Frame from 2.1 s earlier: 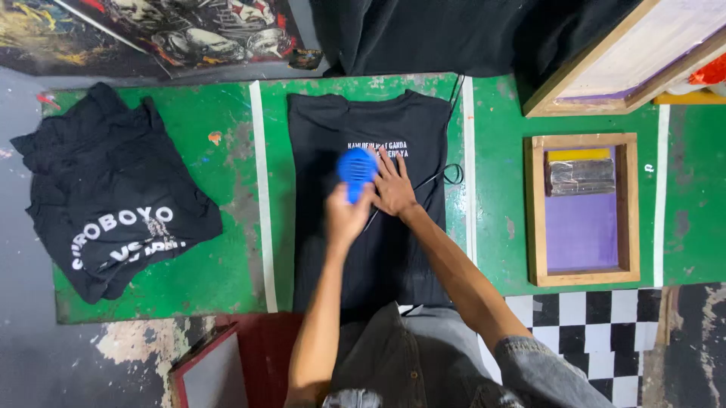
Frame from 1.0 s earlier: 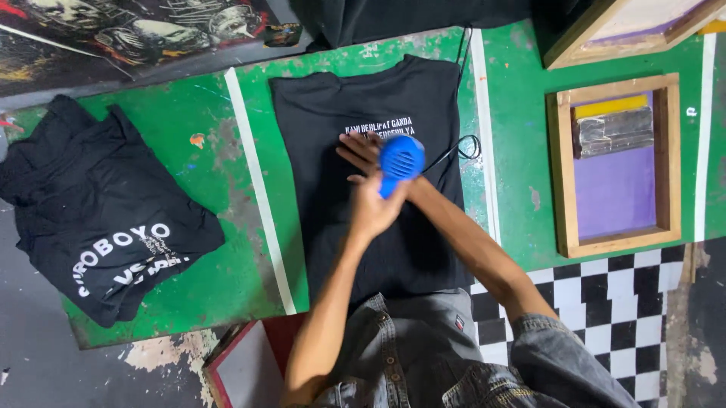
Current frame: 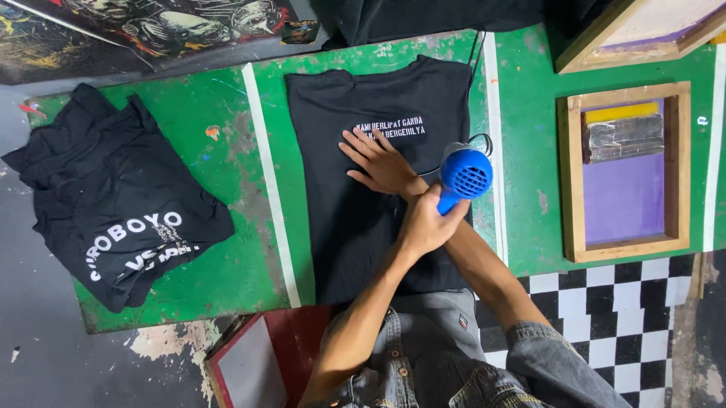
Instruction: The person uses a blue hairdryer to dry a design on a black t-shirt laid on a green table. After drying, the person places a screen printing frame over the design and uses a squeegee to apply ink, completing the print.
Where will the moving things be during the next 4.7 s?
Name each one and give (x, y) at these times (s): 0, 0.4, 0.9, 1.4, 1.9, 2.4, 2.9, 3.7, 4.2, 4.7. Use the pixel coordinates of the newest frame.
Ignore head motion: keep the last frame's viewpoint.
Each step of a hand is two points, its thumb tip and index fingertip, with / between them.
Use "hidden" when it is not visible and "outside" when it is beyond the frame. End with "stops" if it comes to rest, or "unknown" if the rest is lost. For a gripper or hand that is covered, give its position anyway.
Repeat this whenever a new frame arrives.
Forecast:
blue hairdryer: (464, 178) (290, 152) (401, 172) (429, 166) (297, 158) (467, 186) (311, 150) (492, 192) (293, 153) (381, 163)
left hand: (464, 200)/(449, 204) (312, 163)/(314, 176) (415, 191)/(406, 200) (433, 179)/(426, 190) (316, 170)/(316, 183) (470, 209)/(452, 212) (328, 162)/(326, 178) (490, 211)/(470, 216) (312, 164)/(314, 178) (395, 184)/(392, 193)
right hand: (347, 173)/(339, 144) (402, 153)/(401, 121) (365, 169)/(362, 135) (366, 177)/(356, 145) (403, 157)/(407, 124) (348, 174)/(345, 142) (390, 165)/(392, 135) (339, 177)/(335, 144) (392, 162)/(396, 129) (363, 171)/(361, 139)

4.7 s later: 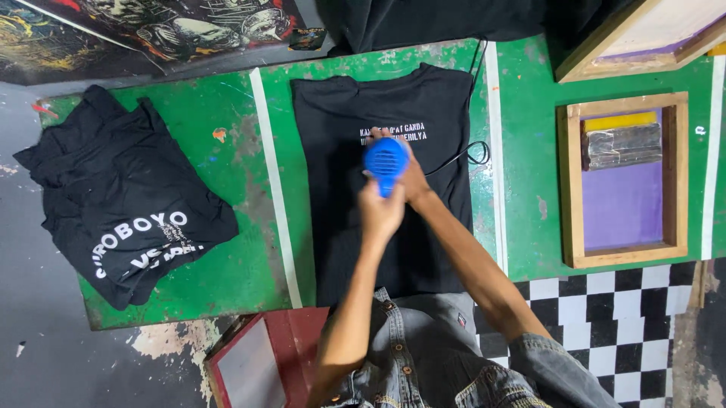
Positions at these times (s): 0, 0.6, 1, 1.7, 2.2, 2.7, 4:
blue hairdryer: (386, 163) (346, 145) (301, 158) (404, 165) (288, 161) (464, 182) (395, 162)
left hand: (399, 184)/(396, 193) (365, 160)/(362, 166) (325, 168)/(329, 179) (412, 185)/(404, 201) (314, 173)/(318, 183) (465, 202)/(449, 210) (401, 180)/(397, 192)
right hand: (368, 171)/(366, 140) (368, 172)/(369, 137) (389, 161)/(398, 128) (388, 165)/(398, 133) (394, 163)/(411, 131) (352, 179)/(357, 146) (383, 174)/(394, 145)

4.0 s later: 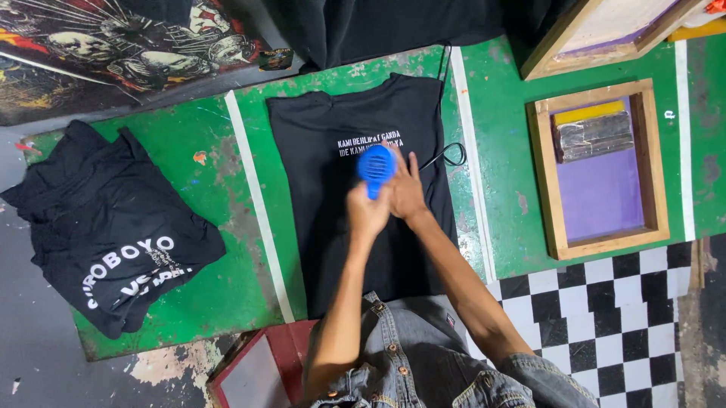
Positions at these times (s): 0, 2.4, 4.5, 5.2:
blue hairdryer: (375, 169) (336, 164) (421, 179) (265, 174)
left hand: (384, 186)/(381, 198) (351, 180)/(350, 188) (400, 188)/(393, 200) (291, 182)/(296, 195)
right hand: (367, 182)/(376, 152) (360, 187)/(358, 161) (389, 193)/(397, 198) (388, 164)/(402, 134)

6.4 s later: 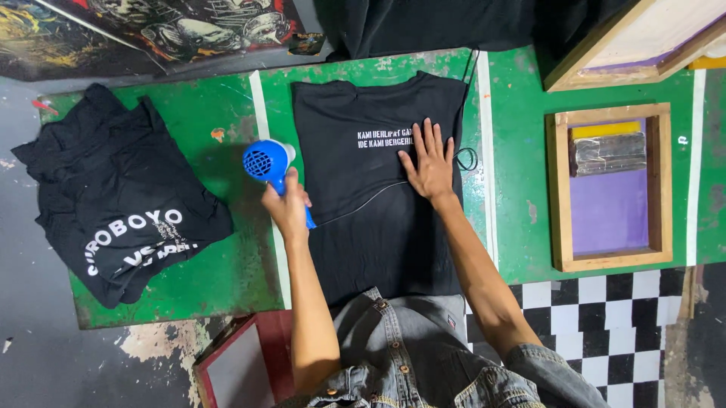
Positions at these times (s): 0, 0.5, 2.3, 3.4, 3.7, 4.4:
blue hairdryer: (269, 164) (438, 178) (354, 159) (487, 206) (395, 165) (361, 165)
left hand: (296, 168)/(299, 181) (445, 189)/(434, 206) (370, 174)/(367, 185) (484, 230)/(466, 236) (408, 183)/(398, 189) (376, 179)/(367, 185)
right hand: (399, 153)/(414, 125) (346, 181)/(351, 149) (381, 182)/(379, 152) (348, 181)/(355, 152) (381, 170)/(391, 142) (372, 174)/(384, 145)

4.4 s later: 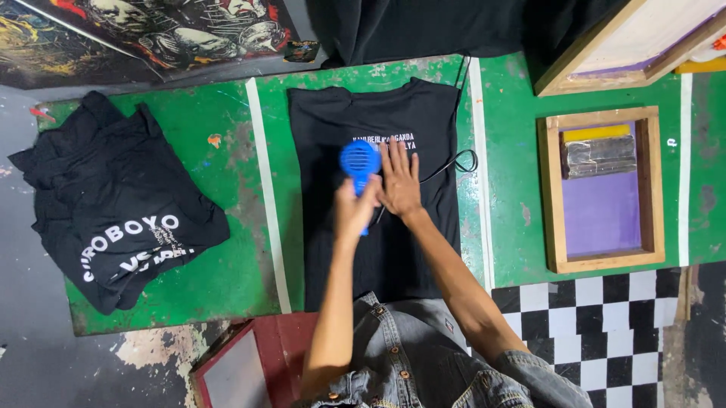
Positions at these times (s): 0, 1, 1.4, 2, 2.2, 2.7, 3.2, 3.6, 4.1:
blue hairdryer: (360, 164) (264, 167) (329, 163) (399, 173) (338, 162) (343, 162) (450, 186) (295, 161) (346, 162)
left hand: (375, 178)/(366, 184) (290, 173)/(292, 185) (347, 176)/(345, 187) (408, 190)/(400, 194) (355, 174)/(352, 185) (360, 175)/(358, 185) (456, 206)/(446, 213) (319, 169)/(321, 181) (364, 174)/(362, 184)
right hand: (370, 173)/(382, 144) (391, 167)/(404, 139) (382, 173)/(398, 142) (384, 179)/(393, 151) (401, 170)/(419, 141) (382, 173)/(396, 142) (355, 178)/(362, 145) (390, 163)/(403, 134) (380, 163)/(395, 132)

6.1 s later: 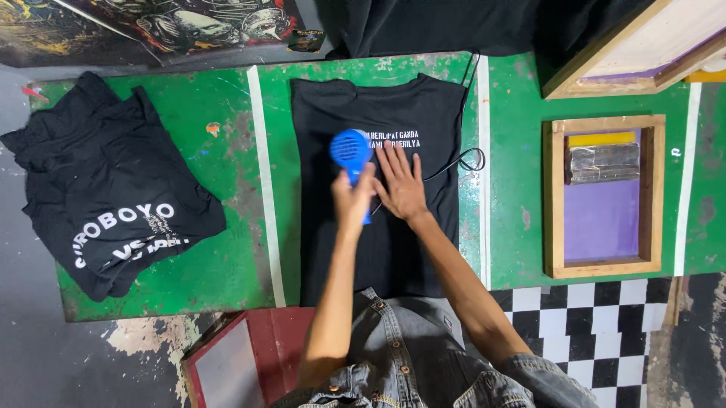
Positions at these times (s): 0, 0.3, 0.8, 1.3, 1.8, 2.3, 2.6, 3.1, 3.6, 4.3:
blue hairdryer: (352, 153) (286, 154) (397, 157) (369, 152) (288, 152) (441, 170) (389, 154) (287, 150) (451, 177) (284, 154)
left hand: (368, 168)/(367, 173) (313, 159)/(315, 171) (410, 172)/(379, 156) (383, 168)/(381, 175) (313, 158)/(316, 169) (451, 193)/(439, 201) (402, 169)/(382, 157) (314, 156)/(316, 169) (459, 196)/(449, 206) (312, 158)/(314, 170)
right hand: (377, 190)/(379, 154) (393, 172)/(409, 142) (341, 181)/(346, 149) (358, 169)/(369, 135) (390, 156)/(409, 126) (345, 175)/(354, 143) (365, 171)/(372, 138) (402, 163)/(419, 136) (348, 173)/(356, 141) (390, 170)/(403, 140)

